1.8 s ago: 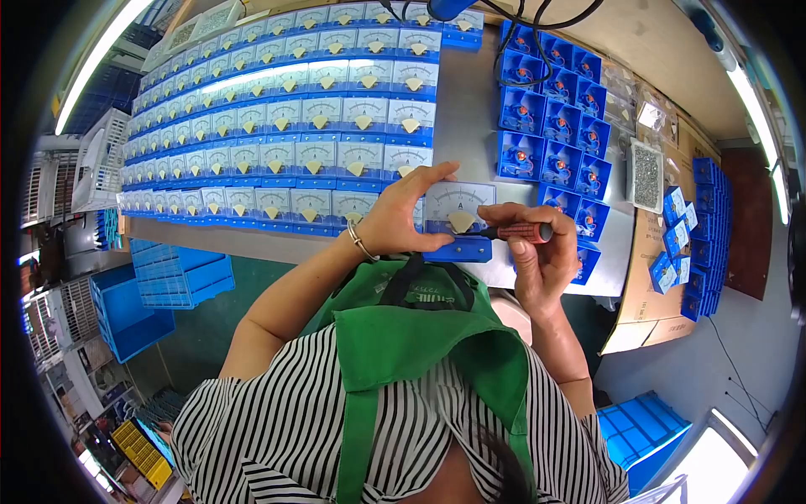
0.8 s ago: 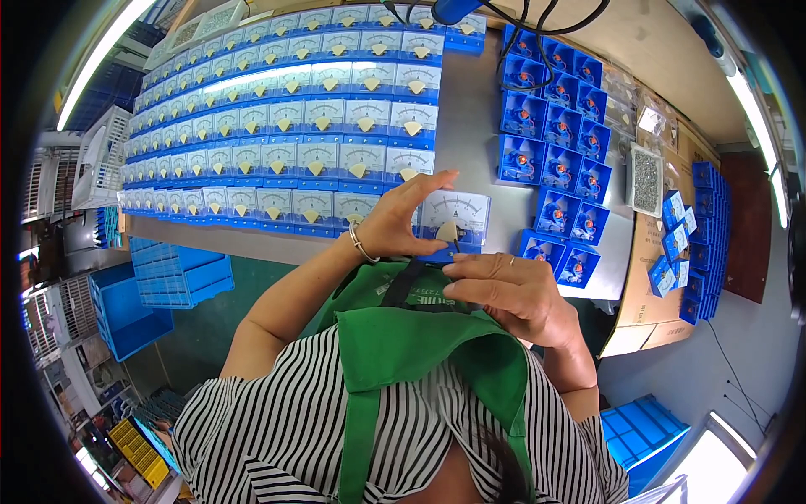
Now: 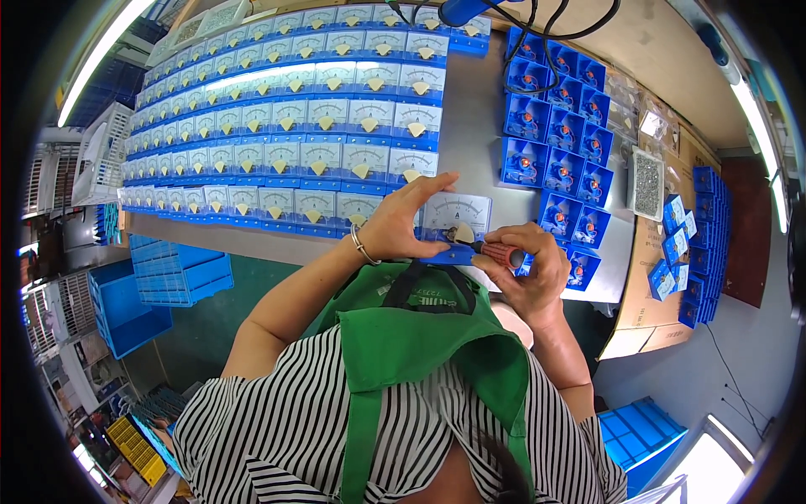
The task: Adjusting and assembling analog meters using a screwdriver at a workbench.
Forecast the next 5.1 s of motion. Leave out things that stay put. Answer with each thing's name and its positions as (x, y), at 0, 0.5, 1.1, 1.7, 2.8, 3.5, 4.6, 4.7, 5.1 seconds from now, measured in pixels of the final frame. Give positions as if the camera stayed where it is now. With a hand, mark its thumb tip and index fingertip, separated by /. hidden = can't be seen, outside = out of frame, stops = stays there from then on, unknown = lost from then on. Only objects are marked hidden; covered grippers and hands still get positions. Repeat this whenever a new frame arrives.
red-handled screwdriver: (496, 252) (507, 248) (541, 229) hidden hidden hidden (509, 225) (509, 233) (472, 259)
blue analog meter: (453, 226) (451, 227) (449, 224) (475, 232) (471, 236) (515, 203) (522, 207) stops
blue analog meter: (470, 37) (470, 37) (470, 37) (470, 37) (470, 37) (470, 37) (496, 100) (496, 133) (484, 196)
right hand: (471, 262)/(502, 240) (496, 253)/(508, 236) (563, 237)/(572, 226) (476, 251)/(473, 238) (473, 256)/(471, 244) (495, 218)/(503, 222) (507, 210)/(502, 204) (502, 203)/(495, 199) (478, 221)/(475, 220)

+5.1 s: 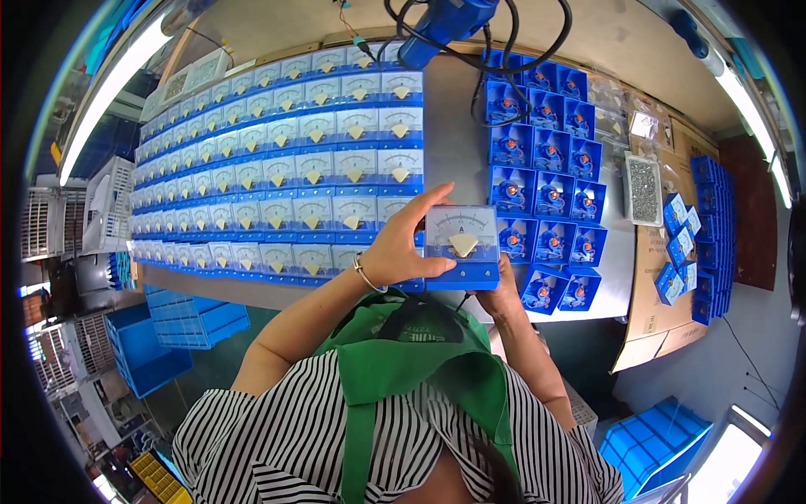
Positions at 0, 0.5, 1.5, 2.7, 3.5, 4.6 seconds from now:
red-handled screwdriver: (465, 300) hidden hidden (424, 259) (395, 291) (420, 264)
blue analog meter: (462, 247) (429, 261) (407, 253) (381, 255) (372, 253) (374, 249)
left hand: (448, 267)/(449, 187) (416, 280)/(420, 197) unknown
right hand: (467, 263)/(464, 262) (438, 273)/(438, 259) (427, 268)/(422, 264) (421, 263)/(439, 234) (390, 306)/(372, 280) (412, 268)/(423, 251)

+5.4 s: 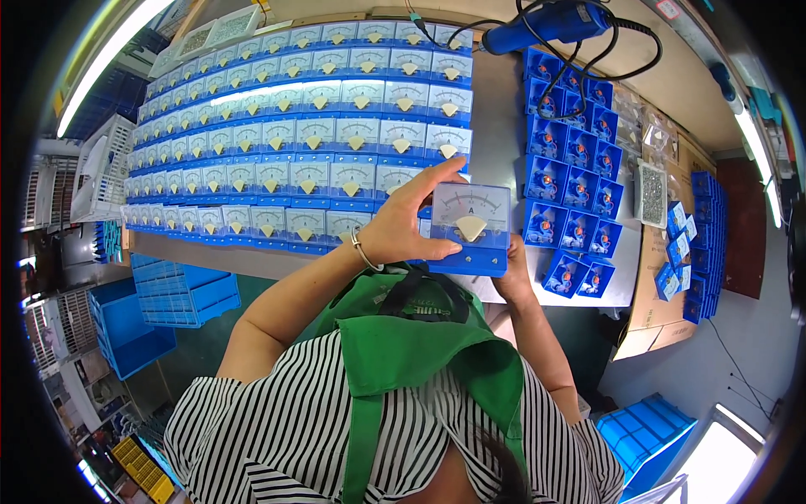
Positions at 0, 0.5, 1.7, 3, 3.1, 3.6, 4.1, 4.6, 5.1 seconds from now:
red-handled screwdriver: hidden hidden hidden (475, 284) (471, 286) (483, 273) (498, 257) (516, 237) (491, 244)
blue analog meter: (470, 229) (473, 240) (468, 241) (540, 272) stops
blue analog meter: hidden hidden hidden (478, 237) (477, 239) (475, 240) (476, 237) (457, 231) (454, 229)
left hand: (454, 251)/(460, 163) (460, 261)/(470, 174) (453, 260)/(468, 176) (457, 253)/(472, 182) (456, 254)/(470, 177) (454, 257)/(467, 176) (453, 255)/(467, 176) (439, 245)/(452, 178) (438, 244)/(450, 179)
right hand: (471, 249)/(468, 239) (470, 260)/(469, 248) (465, 257)/(464, 248) (474, 253)/(470, 246) (473, 255)/(469, 246) (473, 255)/(471, 249) (472, 255)/(471, 245) (511, 238)/(524, 217) (478, 252)/(490, 229)

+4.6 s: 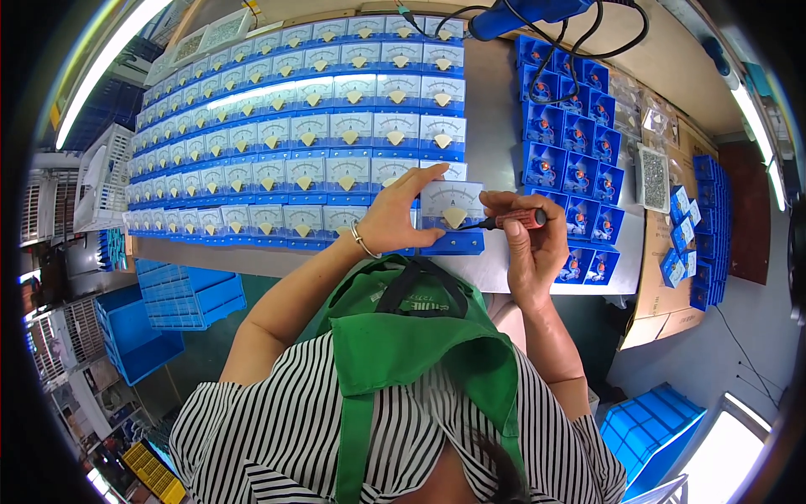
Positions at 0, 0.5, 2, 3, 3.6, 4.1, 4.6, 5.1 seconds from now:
red-handled screwdriver: (511, 220) (486, 230) (498, 224) hidden (472, 262) (467, 267) (469, 266) (510, 202)
blue analog meter: (452, 218) (449, 216) (447, 218) (495, 136) stops
blue analog meter: (451, 174) (451, 174) (451, 174) (446, 176) (473, 192) (468, 206) (467, 206) (445, 181)
left hand: (436, 233)/(445, 166) (435, 233)/(443, 166) (433, 235)/(435, 166) (434, 202)/(445, 163) (458, 225)/(468, 141) (456, 233)/(464, 147) unknown
right hand: (506, 222)/(518, 200) (473, 238)/(484, 214) (485, 225)/(501, 211) (480, 151)/(487, 151) (473, 221)/(468, 209) (470, 228)/(468, 214) (470, 231)/(466, 219) (498, 208)/(498, 194)

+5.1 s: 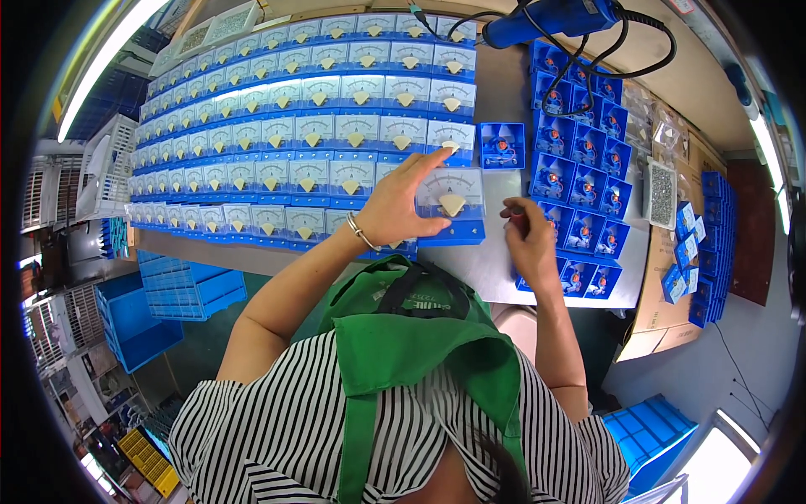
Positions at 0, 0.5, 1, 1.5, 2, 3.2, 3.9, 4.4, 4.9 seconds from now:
red-handled screwdriver: (516, 217) (507, 228) (500, 243) (477, 286) (484, 252) (545, 245) (503, 260) (476, 269) (463, 280)
blue analog meter: (451, 207) (456, 225) (454, 235) (449, 235) (450, 236) (451, 239) (509, 163) (505, 140) (505, 140)
blue analog meter: (450, 142) (450, 142) (450, 142) (450, 142) (450, 142) (450, 142) (454, 150) (470, 205) (472, 229)
left hand: (446, 228)/(452, 152) (447, 242)/(463, 169) (447, 251)/(464, 180) (442, 255)/(458, 186) (440, 254)/(458, 186) (443, 255)/(460, 188) (436, 160)/(449, 119) (453, 220)/(473, 155) (455, 248)/(473, 167)
right hand: (504, 222)/(504, 208) (504, 235)/(515, 208) (493, 254)/(503, 225) (476, 294)/(454, 274) (465, 255)/(488, 236) (529, 242)/(529, 231) (482, 182)/(490, 184) (477, 226)/(471, 225) (473, 242)/(471, 228)

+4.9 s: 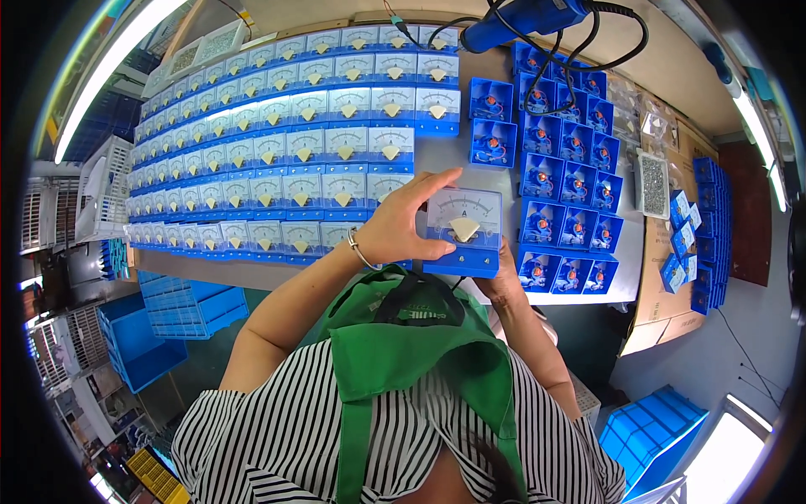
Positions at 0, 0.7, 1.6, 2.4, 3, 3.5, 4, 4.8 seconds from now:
red-handled screwdriver: (458, 283) hidden (518, 225) (468, 280) (474, 239) (490, 246) (517, 240) (496, 243)
blue analog meter: (462, 232) (462, 230) (444, 219) (440, 232) (435, 228) (439, 231) (440, 227) (501, 143)
left hand: (447, 252)/(460, 172) (446, 250)/(453, 169) (432, 236)/(437, 167) (436, 251)/(440, 180) (429, 247)/(436, 178) (429, 250)/(436, 179) (430, 245)/(435, 182) (428, 124)/(437, 87)
right hand: (465, 245)/(463, 232) (468, 247)/(468, 235) (510, 224)/(520, 200) (461, 286)/(447, 260) (455, 249)/(479, 227) (481, 250)/(493, 234) (507, 237)/(510, 227) (476, 166)/(484, 162)

